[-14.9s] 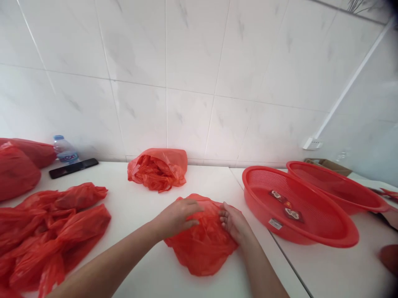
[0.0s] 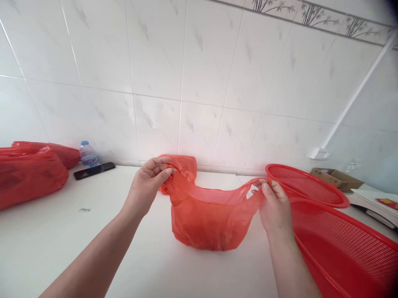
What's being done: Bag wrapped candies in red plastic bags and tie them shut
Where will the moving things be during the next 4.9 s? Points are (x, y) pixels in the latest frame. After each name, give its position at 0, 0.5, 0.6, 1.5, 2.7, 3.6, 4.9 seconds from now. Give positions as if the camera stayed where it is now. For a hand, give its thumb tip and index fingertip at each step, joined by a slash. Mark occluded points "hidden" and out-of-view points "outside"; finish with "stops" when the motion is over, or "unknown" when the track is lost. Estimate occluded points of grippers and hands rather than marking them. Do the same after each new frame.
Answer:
red plastic bag with candies: (210, 215) (214, 219) (213, 219) (210, 212) (209, 226) (207, 233) (218, 230)
left hand: (174, 165)/(172, 160) (186, 245)/(181, 205) (199, 234)/(195, 202) (207, 214)/(193, 189) (194, 205)/(194, 215) (212, 212)/(213, 201) (207, 220)/(215, 206)
right hand: (263, 181)/(260, 179) (232, 230)/(224, 210) (224, 217)/(220, 205) (221, 205)/(217, 208) (220, 206)/(225, 220) (209, 213)/(209, 213) (225, 204)/(217, 203)

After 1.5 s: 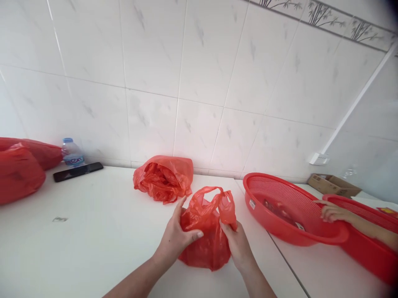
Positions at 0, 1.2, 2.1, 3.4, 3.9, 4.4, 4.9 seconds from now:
red plastic bag with candies: (206, 233) (206, 256) (203, 264) (216, 260) (220, 273) (176, 282) (1, 253)
left hand: (203, 230)/(187, 197) (188, 218)/(187, 231) (209, 228)/(210, 213) (203, 238)/(212, 220) outside/(216, 292) (162, 277)/(178, 266) (102, 254)/(111, 221)
right hand: (219, 219)/(214, 221) (218, 220)/(223, 238) (205, 227)/(204, 226) (223, 217)/(214, 215) (223, 219)/(219, 212) (226, 225)/(222, 218) (225, 223)/(218, 220)

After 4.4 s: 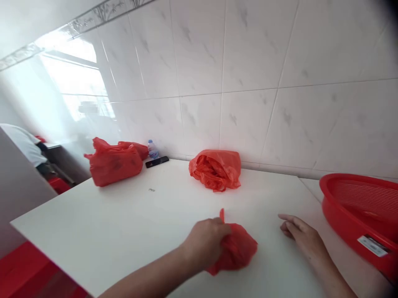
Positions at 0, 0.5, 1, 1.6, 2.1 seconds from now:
red plastic bag with candies: (231, 247) (139, 195) stops
empty red plastic bag: hidden hidden hidden (211, 173) (256, 218)
left hand: (218, 246)/(231, 244) (176, 216)/(179, 195) (234, 219)/(232, 204) (211, 182)/(214, 181) (241, 214)/(239, 217)
right hand: (287, 225)/(280, 217) (284, 222)/(275, 217) (311, 211)/(317, 197) (271, 219)/(263, 211) (275, 212)/(274, 213)

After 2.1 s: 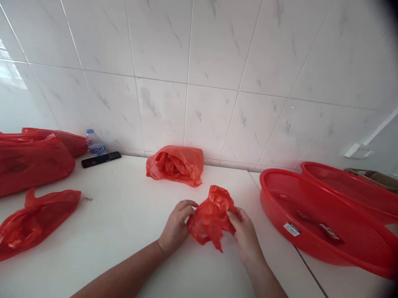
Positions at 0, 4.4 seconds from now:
empty red plastic bag: (211, 218) (221, 235)
left hand: (198, 217)/(195, 221) (185, 212)/(177, 197)

